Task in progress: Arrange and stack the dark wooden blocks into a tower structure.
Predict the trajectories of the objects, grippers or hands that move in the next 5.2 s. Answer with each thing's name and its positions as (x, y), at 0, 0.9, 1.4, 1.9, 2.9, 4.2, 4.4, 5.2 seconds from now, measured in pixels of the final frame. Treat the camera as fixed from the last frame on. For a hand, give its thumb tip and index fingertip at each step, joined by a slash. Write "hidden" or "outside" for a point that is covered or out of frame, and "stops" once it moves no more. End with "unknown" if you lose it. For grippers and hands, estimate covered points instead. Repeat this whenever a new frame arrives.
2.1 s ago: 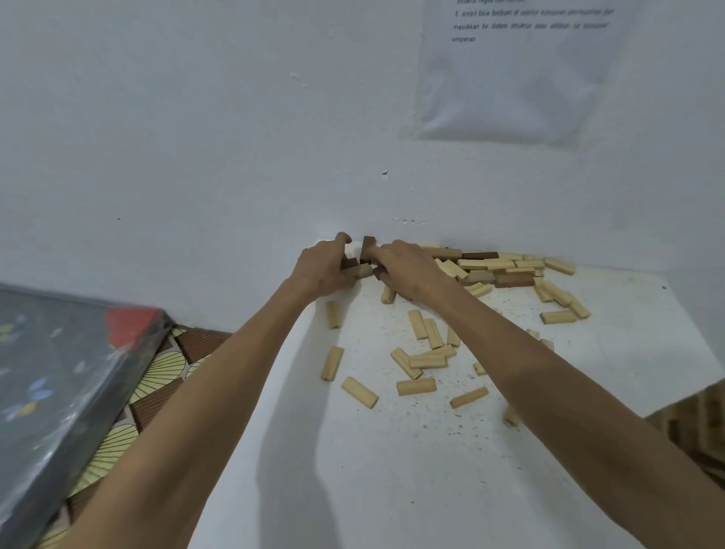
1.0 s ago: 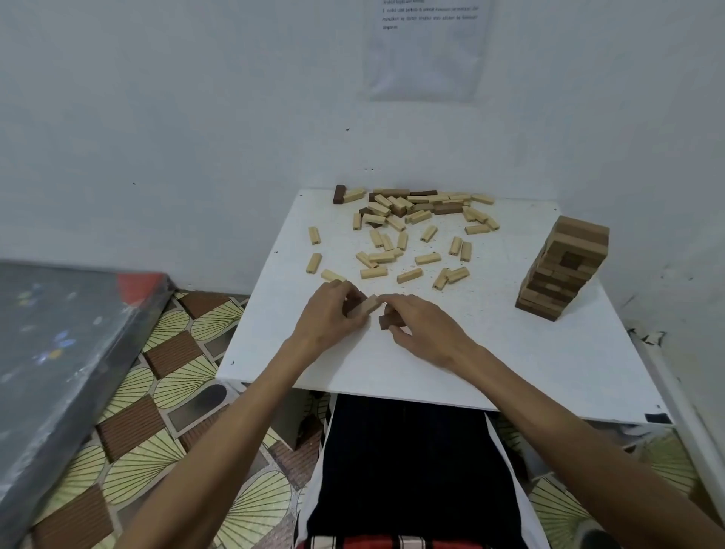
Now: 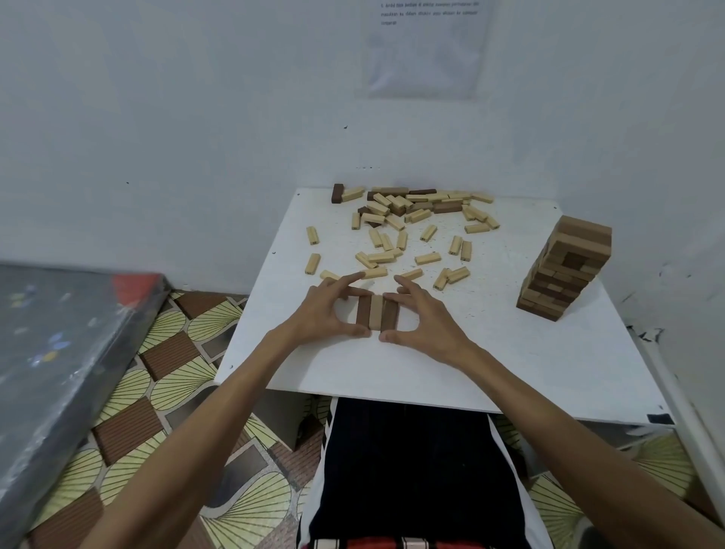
dark brown wooden block: (364, 311) (368, 311) (399, 266) (483, 216) (579, 221) (572, 225) stops
tan wooden block: (376, 311) (382, 311) (413, 268) (501, 219) (597, 225) (592, 229) stops
dark brown wooden block: (390, 315) (395, 311) (427, 269) (517, 222) (616, 229) (611, 234) stops
left hand: (371, 334)/(366, 276) (381, 333)/(369, 275) (410, 289)/(402, 232) (487, 240)/(490, 179) (591, 242)/(589, 186) (580, 233)/(564, 189) (559, 208)/(549, 188) (575, 248)/(577, 200)
right hand: (379, 338)/(395, 277) (385, 335)/(392, 278) (413, 290)/(423, 237) (498, 241)/(519, 184) (594, 246)/(620, 194) (628, 215)/(631, 196) (623, 198)/(617, 187) (591, 253)/(614, 203)

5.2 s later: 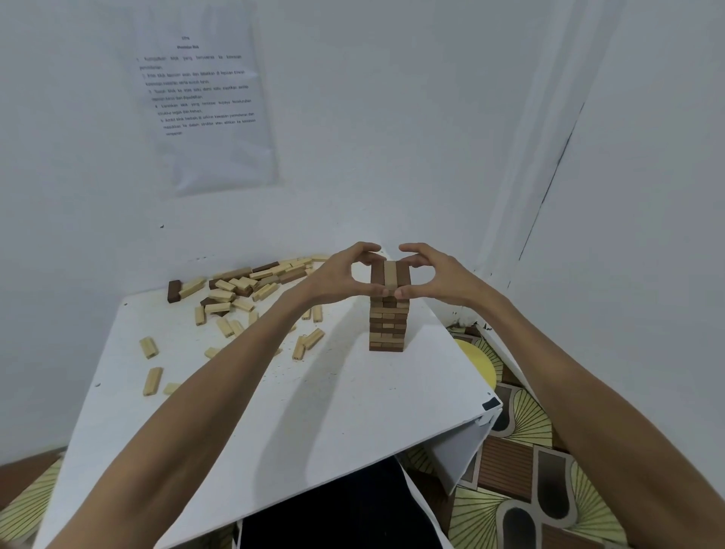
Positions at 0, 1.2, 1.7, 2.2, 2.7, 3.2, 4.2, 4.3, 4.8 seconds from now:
dark brown wooden block: (173, 291) (173, 291) (173, 291) (173, 291) (173, 291) (180, 293) (192, 296) (194, 294) (204, 298)
left hand: (385, 292)/(377, 253) (384, 292)/(376, 252) (368, 278)/(360, 246) (258, 288)/(261, 279) (176, 319)/(179, 310) (179, 297)/(177, 299) (185, 306)/(184, 297) (187, 305)/(188, 295) (204, 308)/(197, 291)
right hand: (396, 293)/(401, 249) (396, 294)/(403, 250) (385, 270)/(388, 239) (286, 286)/(286, 268) (223, 306)/(223, 299) (229, 282)/(225, 285) (241, 279)/(234, 265) (236, 280)/(232, 266) (234, 288)/(231, 273)

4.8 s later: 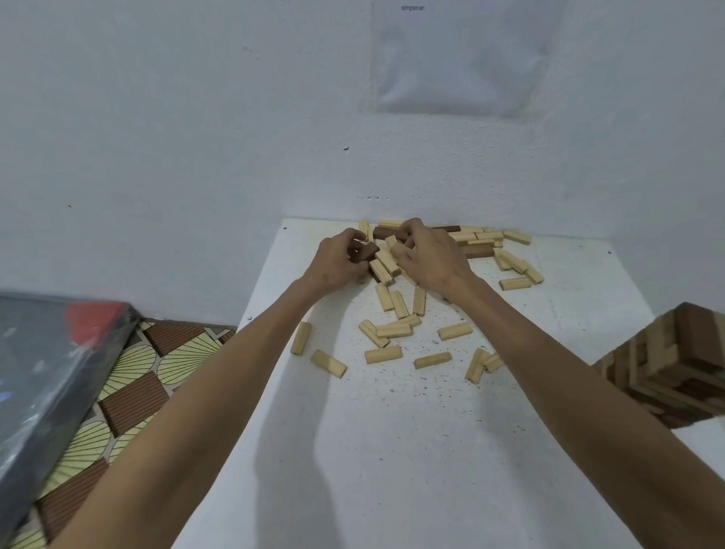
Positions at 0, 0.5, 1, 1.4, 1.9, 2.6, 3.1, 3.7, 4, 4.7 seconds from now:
dark brown wooden block: (367, 250) (369, 253) (361, 260) (363, 264) (369, 275) (392, 432) (375, 420) (361, 427) (372, 414) (386, 406)
dark brown wooden block: (374, 274) hidden hidden hidden hidden (381, 458) (384, 469) (376, 462) (380, 446) (388, 437)
tan wooden block: hidden hidden hidden hidden (407, 274) (424, 453) (418, 447) (391, 438) (394, 434) (387, 431)
left hand: (366, 263)/(361, 238) (386, 278)/(363, 239) (371, 279)/(357, 250) (366, 278)/(353, 275) (373, 292)/(373, 272) (389, 458)/(391, 407) (368, 432)/(365, 411) (388, 460)/(356, 416) (390, 459)/(364, 406) (379, 448)/(369, 389)
right hand: (406, 251)/(406, 228) (408, 250)/(411, 227) (404, 250)/(411, 233) (402, 257)/(411, 236) (411, 272)/(414, 241) (429, 462)/(423, 402) (435, 455)/(416, 403) (401, 430)/(392, 377) (404, 432)/(393, 368) (398, 455)/(395, 389)

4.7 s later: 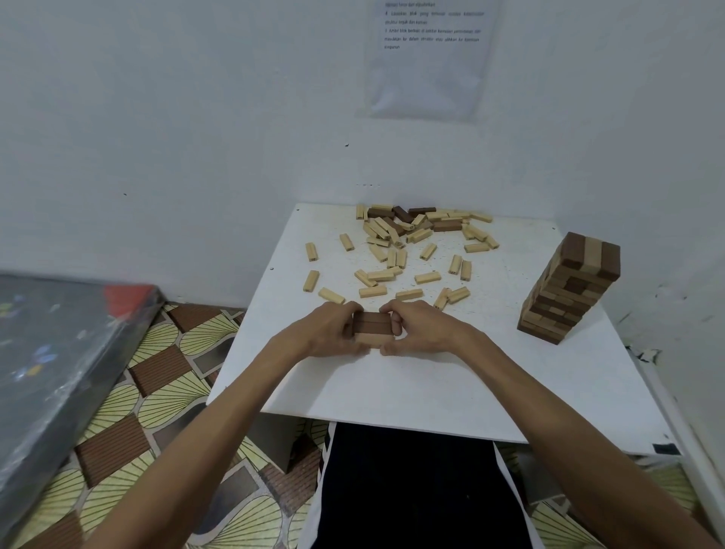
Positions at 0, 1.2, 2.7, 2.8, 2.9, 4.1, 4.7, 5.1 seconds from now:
dark brown wooden block: (373, 318) (375, 319) (566, 211) (584, 213) (594, 218) (601, 234) stops
dark brown wooden block: (373, 328) (375, 329) (563, 221) (581, 223) (591, 228) (598, 244) stops
tan wooden block: (374, 338) (376, 340) (562, 233) (579, 235) (589, 240) (596, 255) stops
left hand: (368, 347)/(361, 313) (368, 350)/(359, 322) (548, 238)/(553, 189) (566, 240)/(569, 191) (575, 245)/(580, 196) (579, 257)/(587, 213) (575, 262)/(586, 216) (570, 268)/(578, 216)
right hand: (381, 350)/(380, 312) (385, 349)/(386, 320) (570, 242)/(573, 183) (587, 243)/(592, 188) (599, 249)/(602, 193) (606, 265)/(612, 209) (604, 267)/(613, 210) (600, 279)/(608, 212)

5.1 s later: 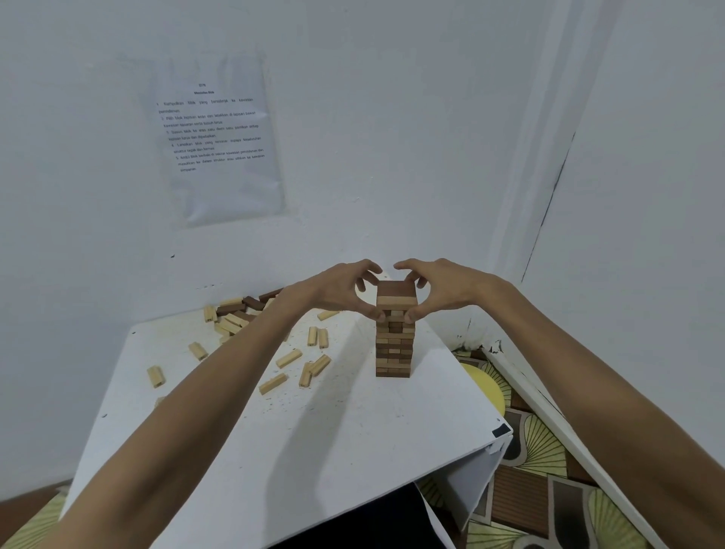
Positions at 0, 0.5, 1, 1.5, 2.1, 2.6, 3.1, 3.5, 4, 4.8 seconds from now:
dark brown wooden block: (230, 308) (230, 308) (230, 308) (230, 308) (230, 308) (230, 308) (230, 308) (230, 308) (236, 307) (243, 318)
left hand: (384, 317)/(380, 273) (385, 321)/(384, 277) (385, 320)/(382, 278) (391, 312)/(384, 272) (339, 292)/(336, 279) (235, 320)/(237, 318) (220, 316)/(230, 310) (225, 331)/(238, 326) (228, 320)/(235, 306) (241, 326)/(240, 302)
right hand: (406, 318)/(397, 265) (407, 321)/(398, 268) (406, 321)/(398, 270) (397, 312)/(398, 266) (363, 295)/(362, 267) (281, 319)/(280, 299) (255, 309)/(253, 306) (264, 314)/(262, 318) (268, 302)/(261, 302) (263, 310)/(265, 296)

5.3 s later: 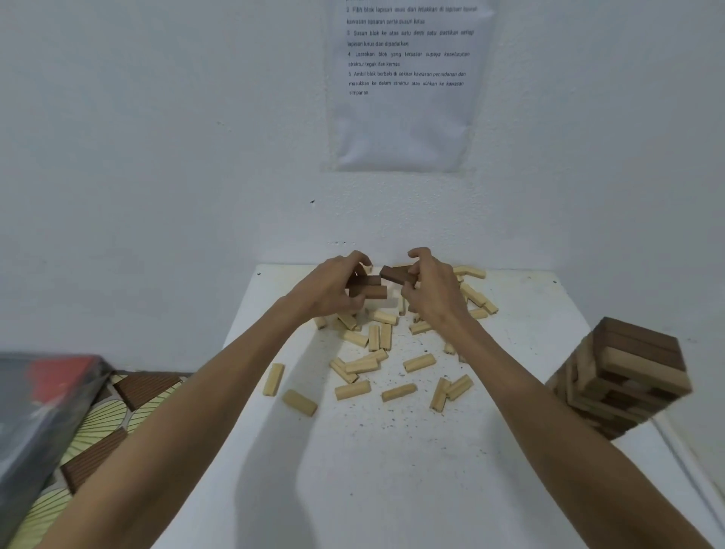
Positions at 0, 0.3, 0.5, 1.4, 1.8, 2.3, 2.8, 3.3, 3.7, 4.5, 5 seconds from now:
dark brown wooden block: (365, 281) (360, 325) (351, 368) (367, 446) (366, 469) (367, 468) (368, 466) (374, 434) (430, 349) (624, 323) (621, 330)
medium brown wooden block: (368, 292) (369, 339) (363, 384) (374, 466) (383, 481) (386, 476) (386, 473) (392, 441) (453, 359) (656, 333) (652, 340)
dark brown wooden block: (397, 275) (411, 321) (413, 388) (398, 455) (402, 456) (404, 458) (401, 455) (408, 422) (464, 343) (661, 330) (656, 337)
left hand: (362, 298)/(366, 266) (361, 349)/(361, 315) (354, 396)/(352, 360) (375, 500)/(356, 433) (366, 511)/(362, 438) (384, 506)/(372, 413) (389, 505)/(370, 409) (394, 477)/(371, 373) (450, 394)/(435, 290) (654, 362)/(630, 273) (646, 366)/(624, 280)
right hand: (410, 285)/(412, 255) (430, 336)/(431, 303) (435, 409)/(434, 366) (411, 474)/(420, 430) (405, 510)/(410, 425) (390, 515)/(408, 413) (391, 512)/(397, 418) (394, 481)/(401, 380) (457, 398)/(469, 305) (669, 368)/(684, 285) (661, 377)/(680, 297)

